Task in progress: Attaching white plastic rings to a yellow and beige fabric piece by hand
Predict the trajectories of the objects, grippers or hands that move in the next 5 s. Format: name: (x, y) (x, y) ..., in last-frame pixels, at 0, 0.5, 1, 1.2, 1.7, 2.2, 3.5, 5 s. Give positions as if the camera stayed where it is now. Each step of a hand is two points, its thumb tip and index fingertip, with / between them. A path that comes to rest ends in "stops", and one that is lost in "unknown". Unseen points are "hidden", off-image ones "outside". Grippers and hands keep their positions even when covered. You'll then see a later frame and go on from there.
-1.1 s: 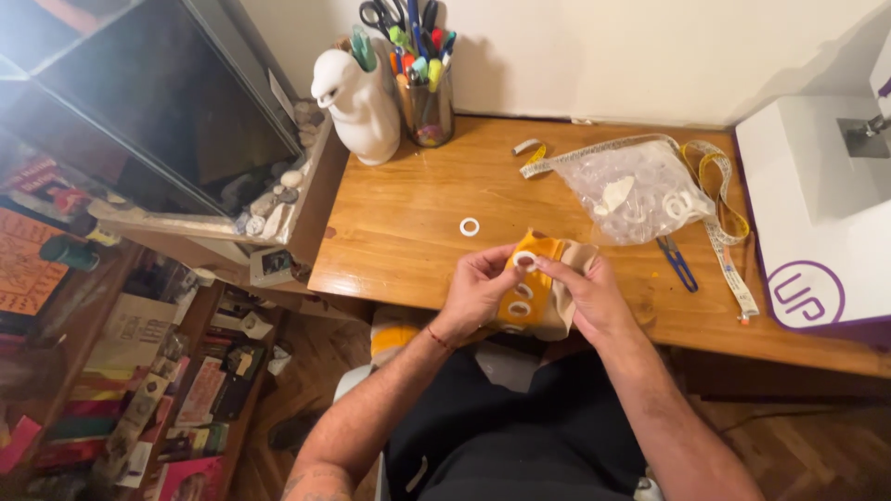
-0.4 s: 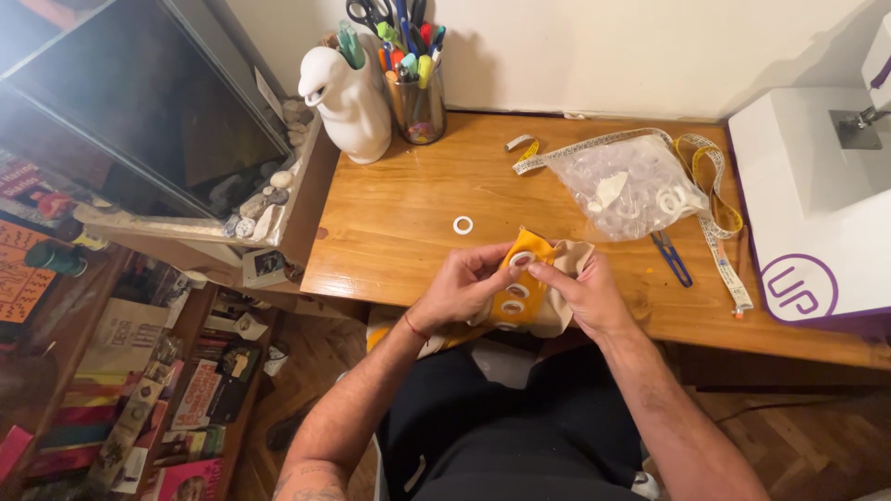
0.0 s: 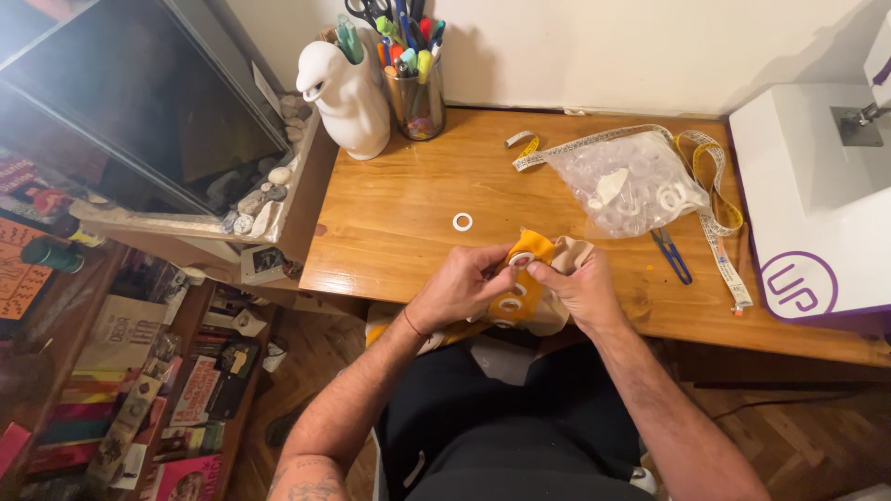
left hand: (518, 272)/(526, 266) (511, 275)/(497, 284) (509, 277)/(500, 275) (501, 270)/(497, 276) (508, 272)/(498, 268) (506, 284)/(487, 276) (511, 285)/(499, 281) (504, 273)/(500, 281)

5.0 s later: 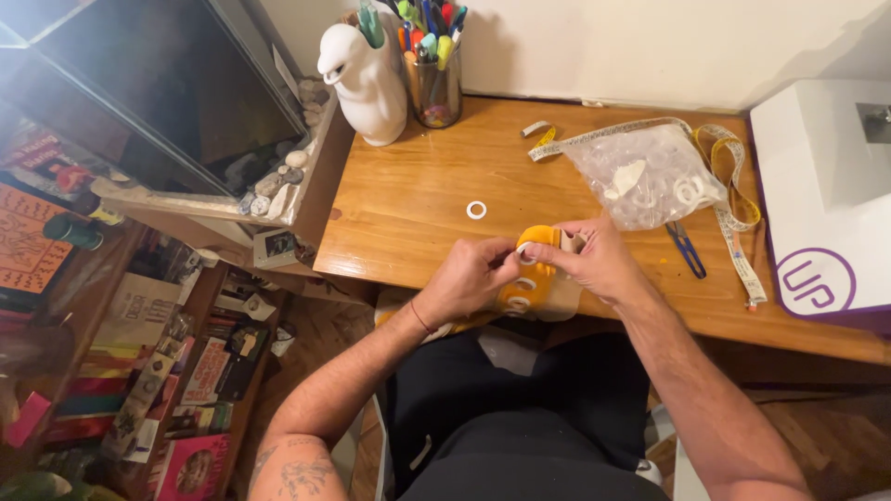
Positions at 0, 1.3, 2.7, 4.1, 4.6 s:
left hand: (519, 258)/(515, 267) (549, 254)/(527, 274) (520, 253)/(492, 256) (538, 247)/(517, 273) (523, 257)/(503, 280)
right hand: (527, 254)/(535, 246) (524, 245)/(527, 231) (525, 243)/(524, 232) (519, 247)/(525, 237) (545, 259)/(553, 254)

